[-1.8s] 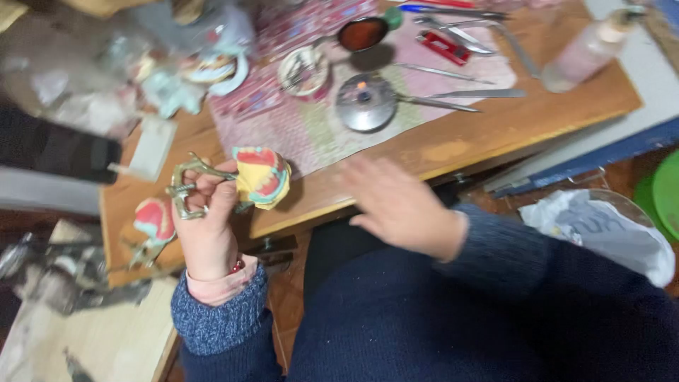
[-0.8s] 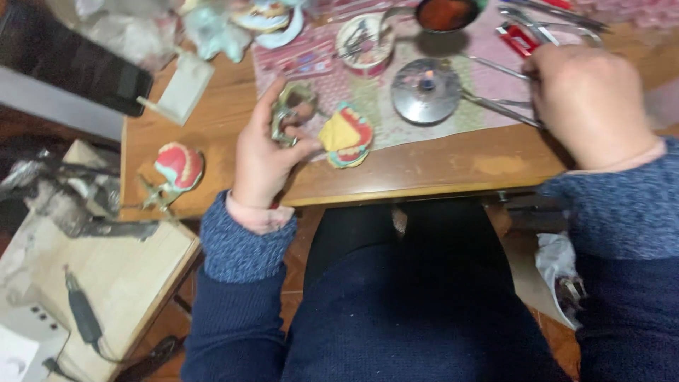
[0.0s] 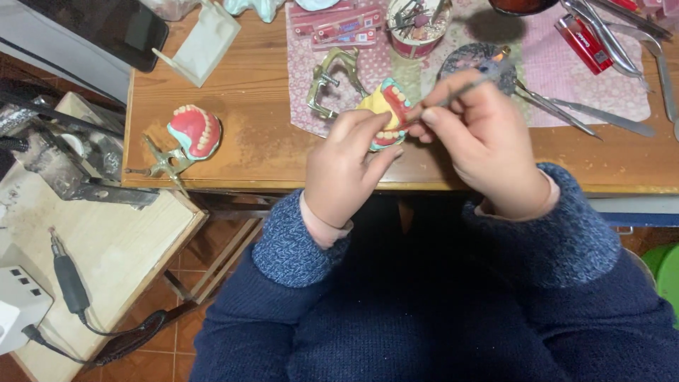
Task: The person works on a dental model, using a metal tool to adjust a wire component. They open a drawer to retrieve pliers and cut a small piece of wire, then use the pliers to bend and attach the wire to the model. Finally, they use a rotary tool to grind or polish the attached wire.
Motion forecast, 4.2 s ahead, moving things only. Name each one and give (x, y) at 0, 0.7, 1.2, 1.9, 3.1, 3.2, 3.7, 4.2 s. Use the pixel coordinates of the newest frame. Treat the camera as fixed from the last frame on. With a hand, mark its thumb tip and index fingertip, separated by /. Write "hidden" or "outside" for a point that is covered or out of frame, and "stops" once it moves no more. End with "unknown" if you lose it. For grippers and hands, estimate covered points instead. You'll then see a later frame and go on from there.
thin double-ended metal carver: (456, 93) (428, 62) (407, 69) (393, 149) (575, 77) stops
pointed metal wax spatula: (557, 111) (557, 111) (557, 111) (557, 111) (528, 114) (530, 113) (546, 143) (562, 119)
left hand: (399, 147)/(386, 117) (395, 143)/(382, 129) (392, 143)/(378, 131) (379, 147)/(379, 130) (409, 129)/(401, 125) (408, 130)/(404, 120) (251, 86)/(238, 88) (280, 94)/(275, 85)
right hand: (432, 108)/(432, 99) (405, 97)/(404, 96) (390, 111)/(388, 106) (386, 148)/(379, 136) (532, 135)/(545, 136) (542, 128)/(548, 134) (538, 135)/(559, 104) (543, 92)/(525, 81)

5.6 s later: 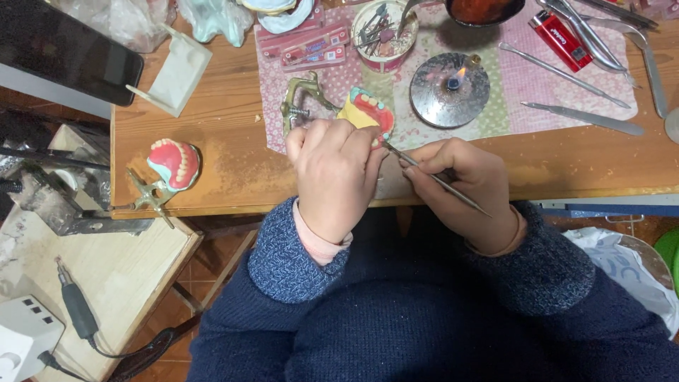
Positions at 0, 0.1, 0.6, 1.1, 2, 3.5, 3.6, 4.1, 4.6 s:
pointed metal wax spatula: (435, 177) (435, 178) (423, 191) (416, 179) (439, 175) (423, 188) (424, 184) (450, 164) (591, 70)
left hand: (383, 150)/(377, 135) (383, 150)/(377, 135) (384, 152)/(379, 138) (382, 153)/(376, 141) (380, 158)/(373, 144) (377, 148)/(374, 140) (376, 145)/(372, 142) (359, 120)/(356, 122) (449, 0)/outside
right hand: (412, 172)/(425, 171) (409, 173)/(422, 172) (398, 178)/(404, 174) (389, 172)/(406, 175) (407, 162)/(424, 170) (393, 174)/(411, 174) (394, 173)/(412, 172) (422, 152)/(438, 150) (555, 54)/(569, 47)

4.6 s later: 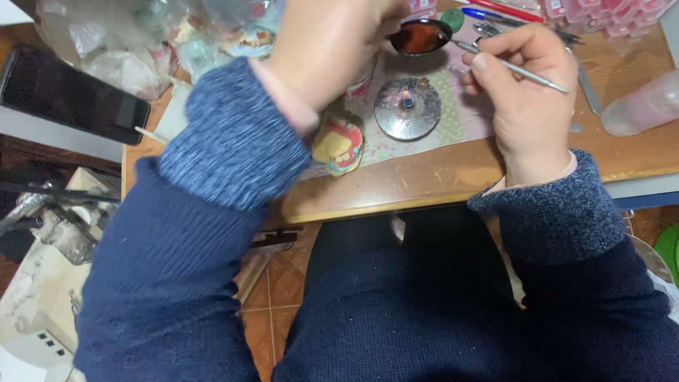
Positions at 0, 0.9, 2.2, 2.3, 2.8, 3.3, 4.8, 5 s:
pointed metal wax spatula: (511, 67) (540, 75) (488, 136) stops
wooden drawer with yellow knife and hand tools: hidden hidden (492, 209) (494, 220) (499, 344) outside stops
wooden drawer with wire coils and pens: hidden hidden (281, 246) (281, 246) (269, 261) (273, 319) outside outside
red and black wire cutters: hidden hidden hidden hidden (527, 252) (542, 274) (541, 249) (400, 262)
long curved metal wire: hidden hidden hidden hidden hidden hidden (209, 378) (180, 337)
right hand: (479, 57)/(489, 51) (505, 70)/(510, 62) (534, 217)/(528, 209) (515, 225)/(508, 211) (518, 333)/(512, 310) (534, 300)/(569, 296) (523, 306)/(519, 268) (398, 326)/(392, 291)

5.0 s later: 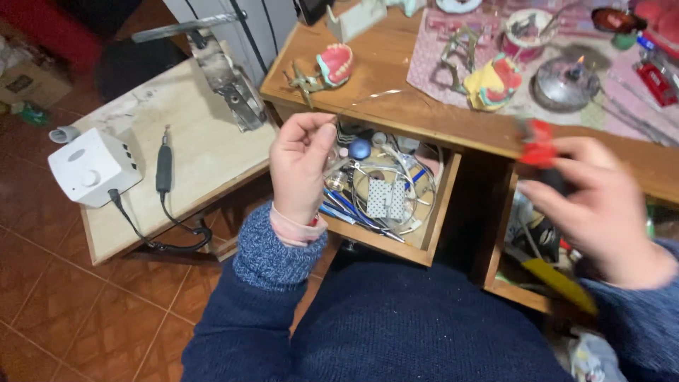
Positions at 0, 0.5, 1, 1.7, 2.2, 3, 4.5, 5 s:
red and black wire cutters: (541, 154) (500, 124) (459, 184) (511, 140) (440, 195) (432, 196) (428, 208) (414, 211)
long curved metal wire: (377, 95) (415, 117) (398, 181) (385, 171) (393, 152) (392, 155) (426, 167) (421, 168)
left hand: (331, 130)/(331, 123) (335, 149)/(342, 142) (373, 184)/(378, 166) (336, 157)/(350, 155) (386, 184)/(401, 160) (397, 191)/(412, 172) (404, 199)/(404, 198) (392, 197)/(392, 201)
right hand: (523, 194)/(531, 165) (475, 163)/(472, 158) (451, 204)/(454, 188) (481, 175)/(488, 157) (464, 227)/(433, 202) (453, 225)/(431, 212) (449, 219)/(428, 188) (432, 223)/(430, 195)

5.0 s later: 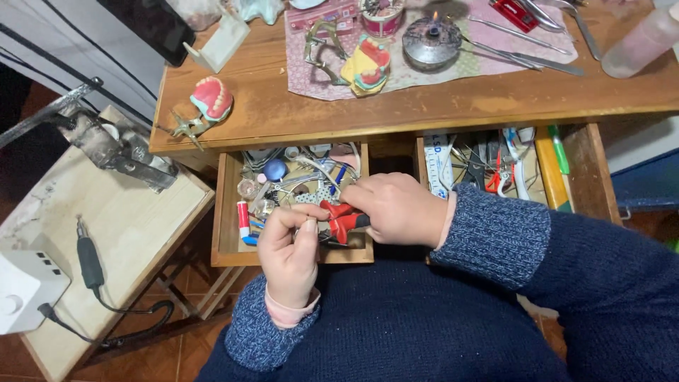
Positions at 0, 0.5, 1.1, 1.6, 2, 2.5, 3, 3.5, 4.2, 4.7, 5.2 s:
wooden drawer with yellow knife and hand tools: (511, 180) (511, 180) (528, 185) (513, 122) (498, 118) stops
wooden drawer with wire coils and pens: (294, 202) (294, 202) (294, 202) (304, 159) (305, 135) (310, 115) stops
red and black wire cutters: (342, 222) (477, 187) (550, 188) hidden hidden hidden hidden hidden hidden hidden hidden
long curved metal wire: (345, 170) (336, 194) (336, 194) hidden hidden hidden hidden hidden hidden hidden hidden
short piece of wire: hidden hidden hidden hidden hidden hidden hidden hidden (397, 85) (411, 84) (406, 92)
steel bending pliers: (541, 15) (541, 15) (541, 15) (541, 15) (541, 15) (541, 15) outside outside (429, 91) (455, 84) (440, 100)
left hand: (312, 219)/(312, 224) (326, 239)/(318, 246) (286, 296)/(284, 291) (302, 215)/(299, 210) (301, 168)/(298, 167) (294, 147)/(291, 142) (331, 120)/(332, 112) (364, 113)/(363, 104) (389, 77)/(394, 62) (372, 72)/(373, 61) (399, 93)/(397, 92)
right hand: (365, 225)/(350, 200) (495, 220)/(487, 179) (545, 268)/(565, 181) (523, 142)/(590, 76) (550, 1)/(555, 1) outside outside outside (405, 100)/(404, 89) (421, 87)/(421, 78) (412, 93)/(413, 83)

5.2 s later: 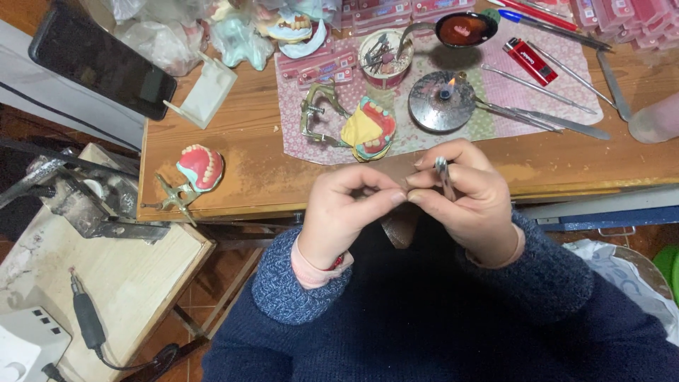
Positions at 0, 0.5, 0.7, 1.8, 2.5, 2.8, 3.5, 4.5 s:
short piece of wire: (406, 194) (382, 187) (384, 189) (403, 225) (408, 216) (409, 223) (393, 205) (377, 190)
steel bending pliers: (446, 180) (409, 199) (411, 202) (421, 227) (428, 220) (429, 225) (432, 195) (407, 204)
left hand: (399, 196)/(396, 192) (382, 193)/(371, 192) (383, 195)/(372, 195) (396, 228)/(393, 220) (401, 225)/(397, 216) (401, 227)/(399, 221) (389, 211)/(384, 204) (371, 195)/(367, 195)
right hand: (413, 195)/(414, 185) (414, 211)/(389, 199) (414, 211)/(390, 201) (419, 232)/(416, 240) (415, 217)/(407, 220) (421, 225)/(416, 236) (411, 221)/(402, 211) (422, 243)/(383, 219)

